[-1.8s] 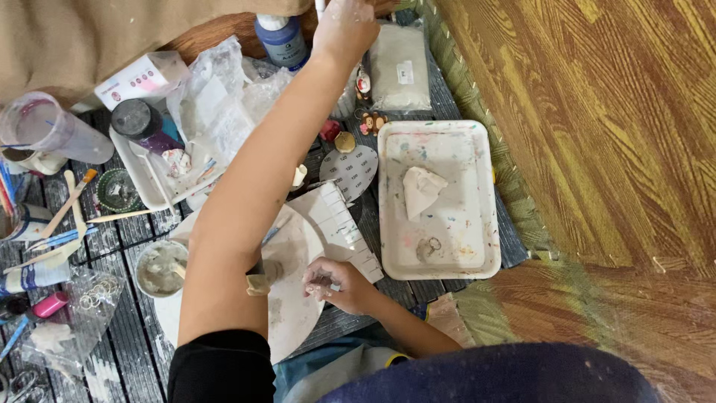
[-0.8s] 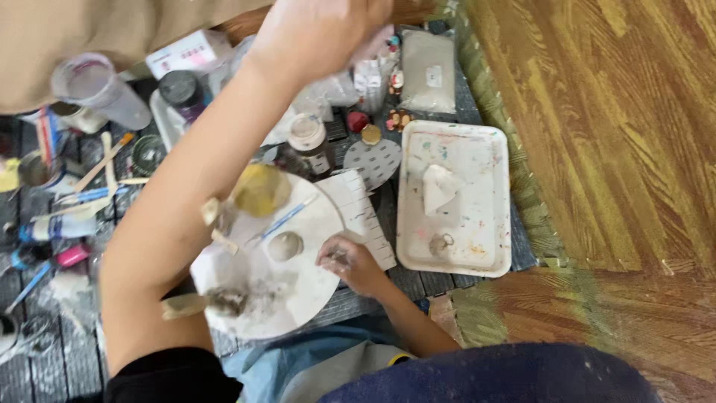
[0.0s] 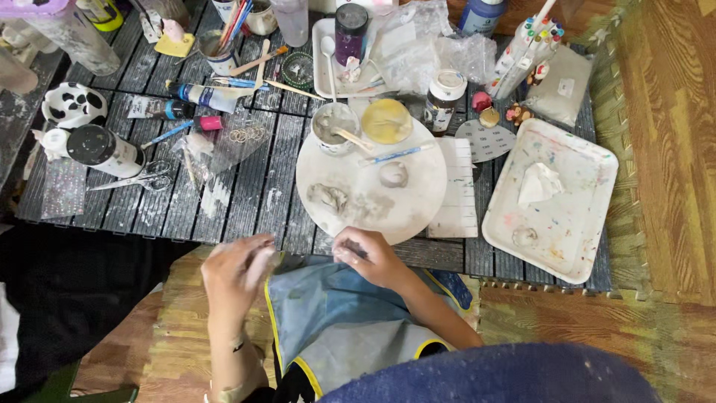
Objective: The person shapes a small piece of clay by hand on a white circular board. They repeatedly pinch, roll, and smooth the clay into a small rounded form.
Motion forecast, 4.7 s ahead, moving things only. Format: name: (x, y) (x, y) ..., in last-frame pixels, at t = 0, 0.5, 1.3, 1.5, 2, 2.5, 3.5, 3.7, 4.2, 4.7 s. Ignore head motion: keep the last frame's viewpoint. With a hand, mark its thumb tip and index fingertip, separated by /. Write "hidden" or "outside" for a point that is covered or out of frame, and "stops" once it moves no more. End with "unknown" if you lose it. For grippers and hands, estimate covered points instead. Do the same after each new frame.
small piece of gray clay: (352, 247) (344, 254) (362, 247) (380, 240) (429, 222) (413, 233) hidden hidden (429, 202) hidden
left hand: (271, 248)/(267, 241) (213, 215)/(220, 218) (331, 252)/(332, 241) (344, 242)/(341, 230) (423, 231)/(425, 220) (368, 219)/(363, 215) (374, 216)/(372, 210) (345, 200)/(344, 192) (342, 198)/(337, 185) (314, 189)/(305, 175)
right hand: (340, 252)/(339, 250) (331, 259)/(331, 258) (349, 250)/(349, 250) (370, 239)/(365, 234) (426, 222)/(428, 221) (405, 224)/(395, 230) (425, 205)/(420, 200) (460, 194)/(445, 196) (424, 196)/(424, 189) (408, 214)/(408, 209)

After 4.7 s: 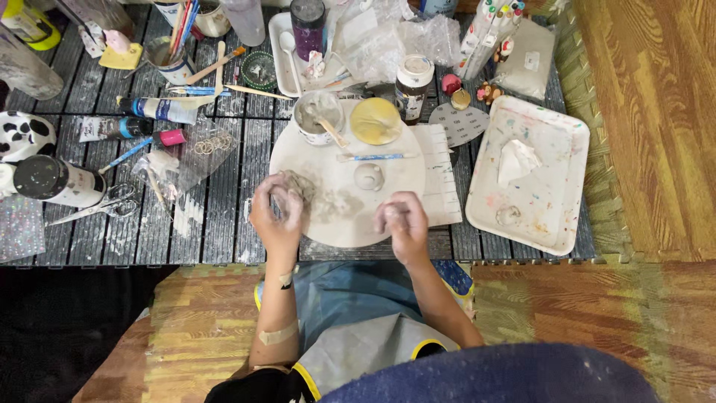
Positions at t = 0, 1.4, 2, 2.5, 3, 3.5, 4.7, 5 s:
small piece of gray clay: hidden (395, 205) (394, 205) (396, 205) (398, 203) (369, 205) (351, 212) (350, 214)
rough lump of gray clay: (296, 185) hidden hidden (305, 199) (309, 194) (283, 179) stops
left hand: (290, 192)/(279, 179) (294, 211)/(278, 187) (284, 196)/(282, 185) (328, 197)/(302, 182) (330, 193)/(313, 189) (357, 218)/(352, 202) (347, 216)/(346, 209) (346, 217)/(344, 211)
right hand: (390, 208)/(390, 202) (385, 199)/(386, 194) (385, 201)/(385, 196) (386, 202)/(386, 197) (388, 202)/(388, 197) (376, 209)/(375, 199) (360, 215)/(360, 208) (358, 218)/(358, 210)

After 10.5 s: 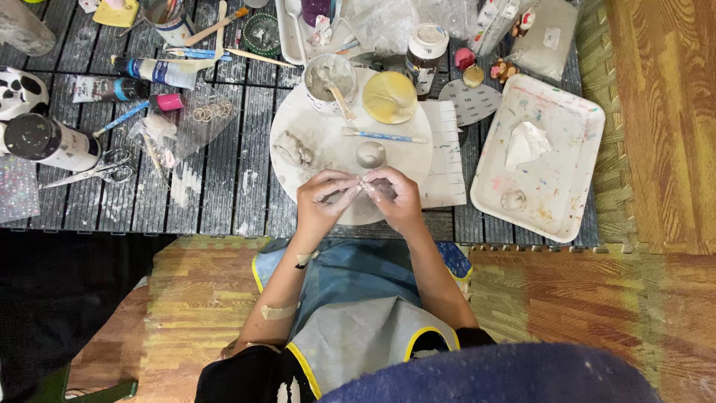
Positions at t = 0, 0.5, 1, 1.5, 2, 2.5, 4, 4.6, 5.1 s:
small piece of gray clay: (361, 182) (362, 182) (363, 179) (361, 180) (294, 191) (320, 192) (359, 190) (338, 186) (326, 183)
rough lump of gray clay: (293, 149) (293, 149) (293, 149) (293, 149) (293, 149) (333, 193) hidden hidden hidden
left hand: (357, 190)/(357, 180) (355, 189)/(356, 179) (356, 187)/(357, 174) (358, 187)/(354, 181) (300, 190)/(297, 186) (318, 194)/(314, 191) (357, 199)/(353, 189) (338, 194)/(335, 188) (321, 192)/(321, 185)
right hand: (367, 188)/(368, 179) (367, 186)/(368, 178) (369, 184)/(370, 175) (368, 185)/(370, 177) (371, 178)/(372, 167) (341, 193)/(337, 182) (367, 194)/(369, 189) (347, 190)/(346, 179) (343, 200)/(340, 177)

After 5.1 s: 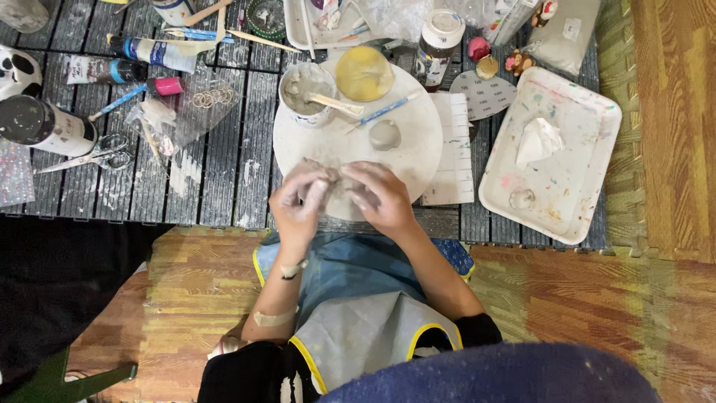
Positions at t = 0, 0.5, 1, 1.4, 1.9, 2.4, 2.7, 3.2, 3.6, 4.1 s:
small piece of gray clay: (332, 176) (350, 194) (385, 175) (399, 176) (378, 174) (369, 167) (371, 164) (372, 177) stops
left hand: (327, 184)/(327, 178) (352, 200)/(349, 194) (356, 192)/(355, 178) (355, 177)/(356, 167) (346, 164)/(348, 153) (353, 169)/(354, 160) (361, 173)/(365, 165) (369, 186)/(368, 173) (369, 185)/(366, 169) (366, 186)/(366, 176)
right hand: (349, 193)/(346, 169) (362, 198)/(356, 189) (381, 176)/(392, 170) (401, 166)/(396, 166) (381, 174)/(378, 170) (382, 171)/(378, 161) (382, 172)/(377, 162) (378, 180)/(377, 177) stops

